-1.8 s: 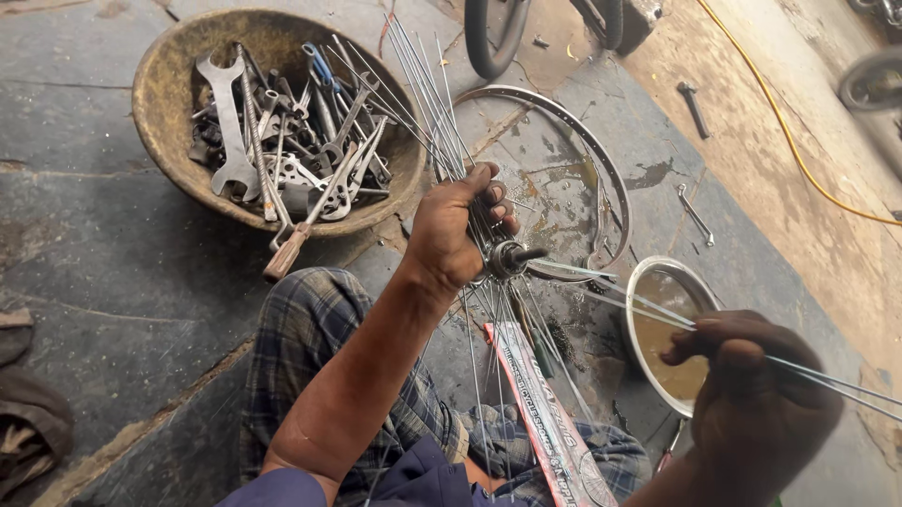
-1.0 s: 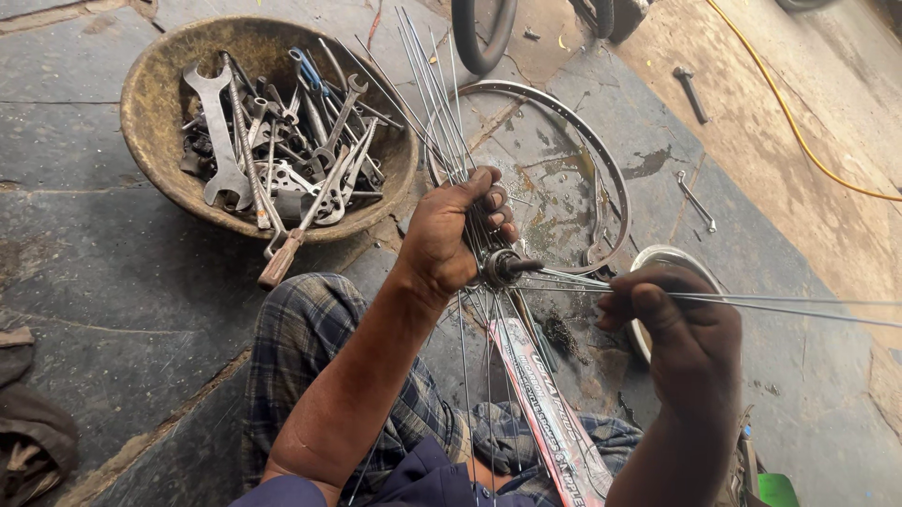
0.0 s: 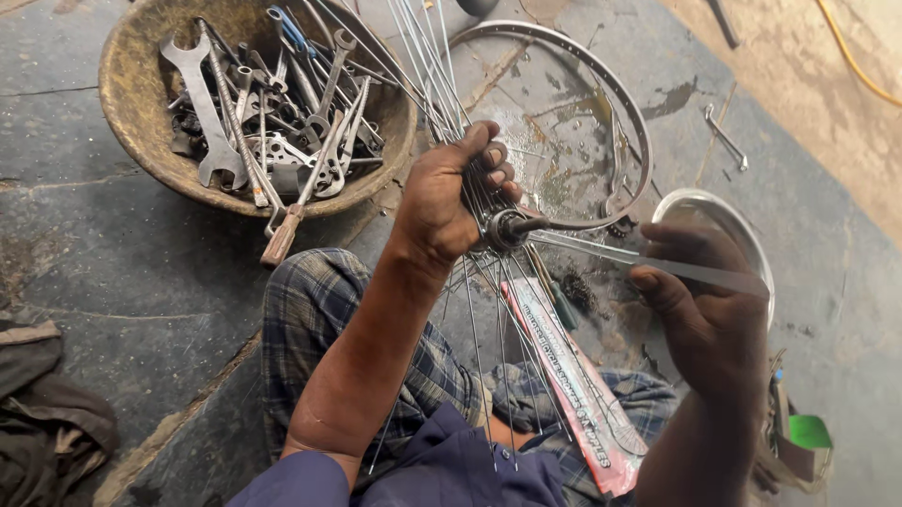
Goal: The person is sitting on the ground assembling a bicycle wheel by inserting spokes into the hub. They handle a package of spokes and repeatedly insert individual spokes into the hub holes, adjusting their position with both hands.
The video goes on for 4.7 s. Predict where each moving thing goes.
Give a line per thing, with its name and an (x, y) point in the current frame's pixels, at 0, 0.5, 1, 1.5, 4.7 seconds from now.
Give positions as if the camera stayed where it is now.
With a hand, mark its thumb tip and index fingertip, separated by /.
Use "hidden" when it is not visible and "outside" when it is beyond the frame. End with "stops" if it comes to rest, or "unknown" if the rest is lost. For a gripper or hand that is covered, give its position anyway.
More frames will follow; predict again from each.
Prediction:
bicycle hub with spokes: (505, 230) (509, 232) (506, 231) (467, 234) (474, 225)
few loose steel spokes: (648, 262) (660, 285) (595, 209) hidden hidden
left hand: (472, 125)/(491, 131) (478, 128)/(498, 136) (474, 128)/(492, 132) (431, 137)/(451, 137) (447, 130)/(462, 136)
right hand: (639, 275)/(654, 240) (632, 278)/(632, 257) (566, 239)/(588, 184) (680, 330)/(686, 316) (619, 398)/(615, 392)

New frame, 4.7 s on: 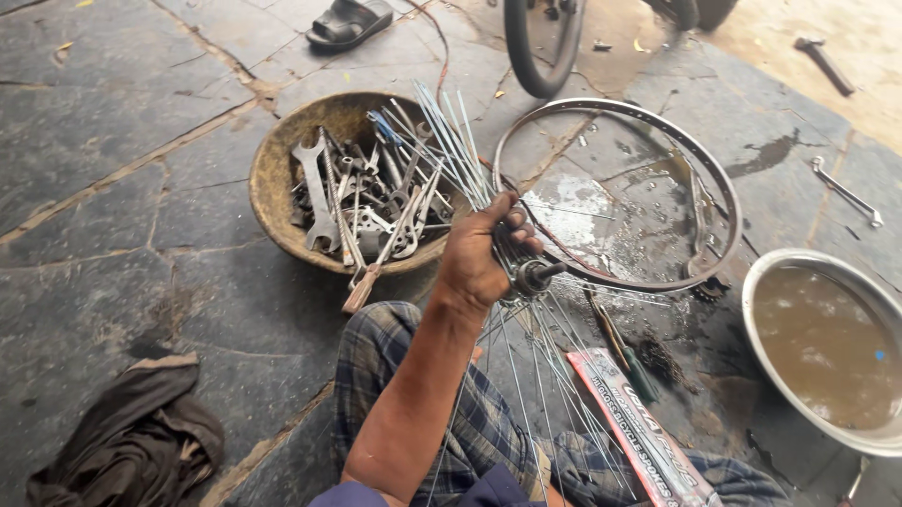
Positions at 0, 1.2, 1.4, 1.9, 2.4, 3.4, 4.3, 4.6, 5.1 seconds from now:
bicycle hub with spokes: (531, 276) (512, 271) (515, 276) (535, 316) (550, 331) (548, 318) stops
few loose steel spokes: hidden hidden hidden (785, 488) (760, 434) (726, 368) (730, 377) (745, 375) (728, 349)
left hand: (498, 194)/(512, 197) (483, 190)/(495, 196) (488, 191)/(499, 196) (525, 219)/(545, 224) (537, 237)/(562, 243) (537, 231)/(561, 237) (534, 235)/(555, 241) stops
right hand: (754, 479)/(750, 470) outside outside outside (762, 429)/(758, 425) (704, 358)/(707, 354) (705, 359)/(712, 357) (726, 359)/(735, 357) (696, 333)/(699, 335)

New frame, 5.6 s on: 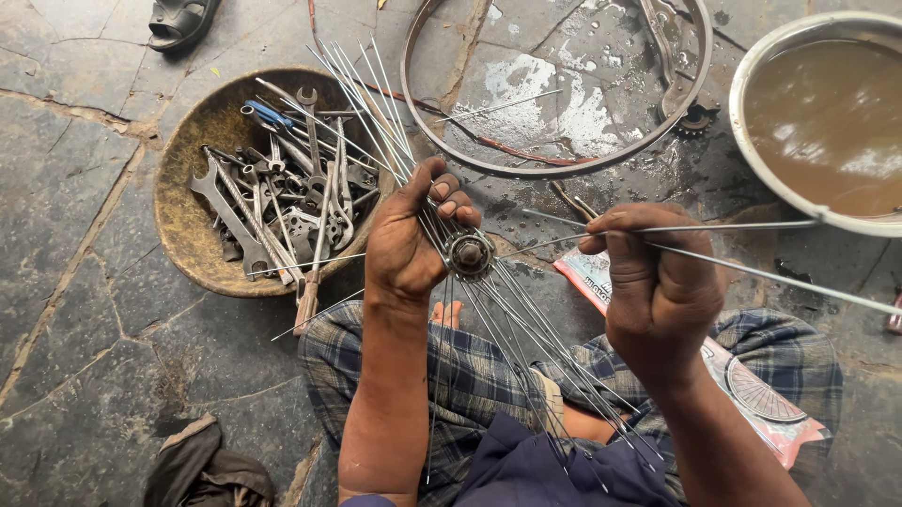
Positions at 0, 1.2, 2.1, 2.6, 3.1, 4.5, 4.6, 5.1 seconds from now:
bicycle hub with spokes: (469, 253) (464, 235) (466, 233) (468, 235) (464, 229) (451, 249) (456, 251) (460, 232)
few loose steel spokes: (662, 234) (651, 212) (635, 248) (621, 253) (568, 337) (577, 291) (576, 268) (552, 259)
left hand: (415, 167)/(436, 165) (405, 152)/(424, 152) (406, 153)/(427, 151) (407, 152)/(428, 150) (405, 150)/(422, 150) (391, 157)/(409, 157) (395, 159)/(413, 158) (398, 150)/(415, 149)
right hand: (615, 230)/(616, 229) (610, 213)/(607, 218) (598, 240)/(600, 233) (580, 244)/(580, 236) (516, 288)/(512, 286) (540, 266)/(541, 267) (544, 253)/(547, 251) (524, 254)/(518, 244)

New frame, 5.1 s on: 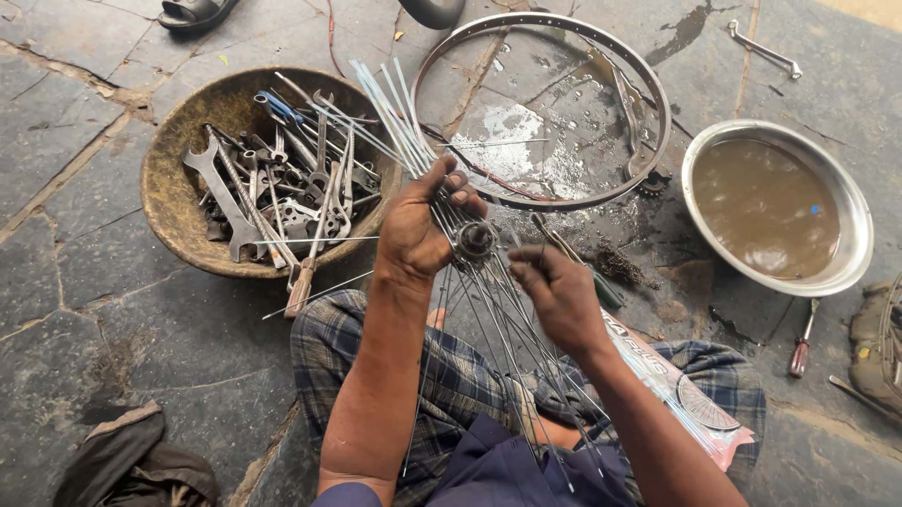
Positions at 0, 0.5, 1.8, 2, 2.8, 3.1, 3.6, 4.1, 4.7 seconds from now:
bicycle hub with spokes: (474, 239) (477, 241) (473, 240) (473, 245) (476, 241) (480, 239) (480, 240) (495, 249) (487, 245)
few loose steel spokes: (543, 275) (536, 279) (539, 267) (522, 282) (526, 308) (533, 297) (552, 279) (550, 285) (592, 257)
left hand: (433, 160)/(450, 162) (440, 159)/(456, 165) (434, 159)/(448, 160) (436, 161)/(451, 163) (439, 159)/(453, 163) (440, 159)/(454, 163) (444, 159)/(458, 165) (461, 166)/(476, 173) (457, 165)/(470, 174)
right hand: (521, 267)/(513, 260) (522, 289)/(517, 289) (525, 275)/(520, 272) (500, 277)/(490, 267) (519, 324)/(521, 327) (528, 314)/(527, 315) (541, 294)/(543, 295) (538, 302)/(557, 304) (566, 272)/(575, 267)

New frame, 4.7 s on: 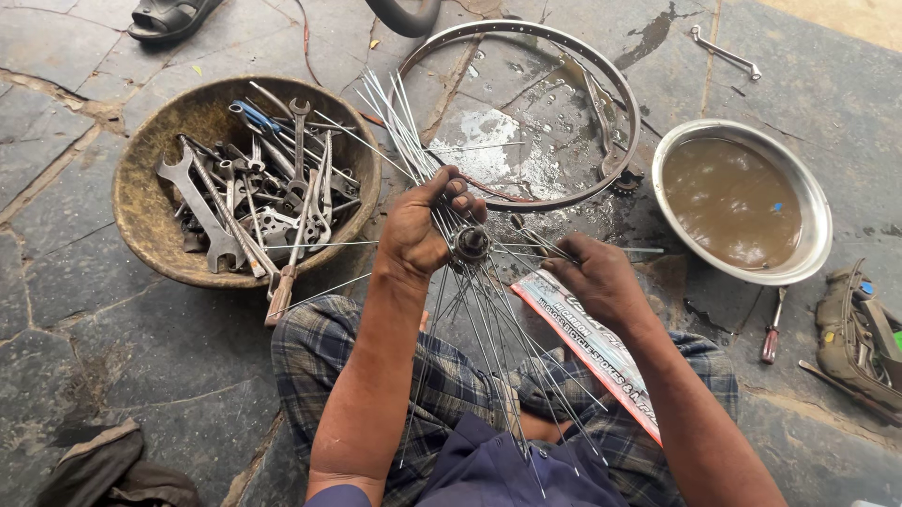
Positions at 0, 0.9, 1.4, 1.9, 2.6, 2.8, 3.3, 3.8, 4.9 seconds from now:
bicycle hub with spokes: (469, 244) (466, 243) (466, 243) (466, 241) (450, 214) (451, 213) (451, 214) (500, 211) (533, 271)
few loose steel spokes: (571, 252) (649, 205) (623, 197) (530, 249) (678, 222) (666, 217) (699, 251) (786, 330) (800, 384)
left hand: (437, 167)/(450, 175) (433, 168)/(447, 170) (432, 169)/(444, 172) (431, 164)/(443, 169) (384, 161)/(394, 162) (381, 160)/(393, 161) (393, 150)/(405, 154) (524, 81)/(539, 109) (586, 122)/(580, 170)
right hand: (547, 267)/(555, 263) (610, 213)/(599, 203) (577, 214)/(571, 206) (529, 251)/(521, 245) (653, 223)/(635, 210) (642, 220)/(623, 205) (676, 254)/(656, 235) (809, 338)/(780, 318) (748, 354)/(751, 342)

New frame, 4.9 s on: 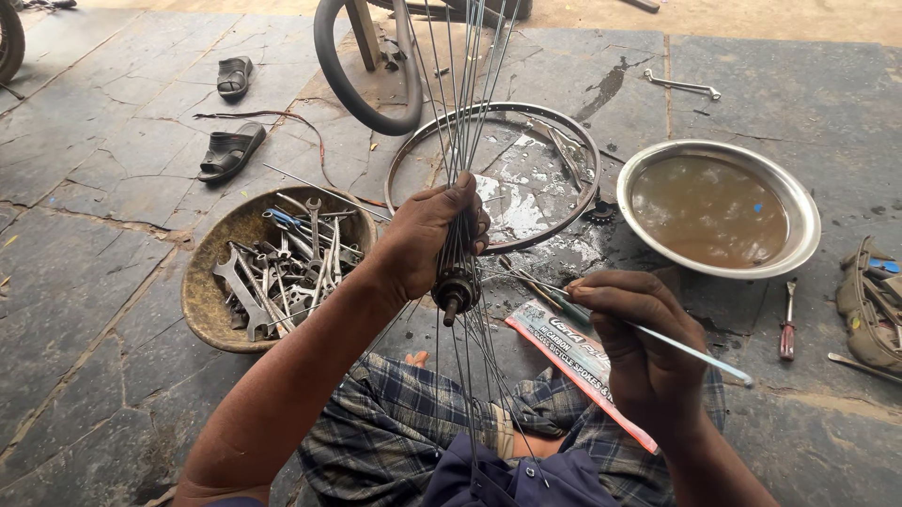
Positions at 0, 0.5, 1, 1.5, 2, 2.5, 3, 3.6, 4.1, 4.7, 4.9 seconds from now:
bicycle hub with spokes: (455, 287) (454, 288) (449, 291) (448, 291) (453, 293) (460, 295) (459, 250) (439, 184) (480, 246) hidden hidden
red and white spoke package: (581, 363) (581, 363) (581, 363) (581, 363) (581, 363) (581, 363) (581, 363) (581, 363) (581, 363) (560, 360) (552, 359)
few loose steel spokes: (634, 325) (612, 333) hidden hidden hidden hidden hidden hidden hidden hidden hidden
left hand: (462, 172)/(473, 206) (462, 175)/(473, 207) (459, 178)/(472, 209) (478, 180)/(486, 212) (479, 185)/(481, 210) (494, 185)/(500, 213) (483, 135)/(492, 168) (520, 146)/(515, 154) (532, 211)/(503, 226) (569, 266)/(553, 260) (576, 267)/(562, 260)
right hand: (591, 309)/(585, 298) (571, 315)/(567, 299) (511, 309)/(493, 270) (512, 257)/(502, 245) (475, 243)/(458, 236) (474, 244)/(469, 249) (503, 145)/(474, 153) (578, 217)/(567, 216) (716, 388)/(715, 375) (659, 415)/(668, 408) (704, 429)/(706, 420)

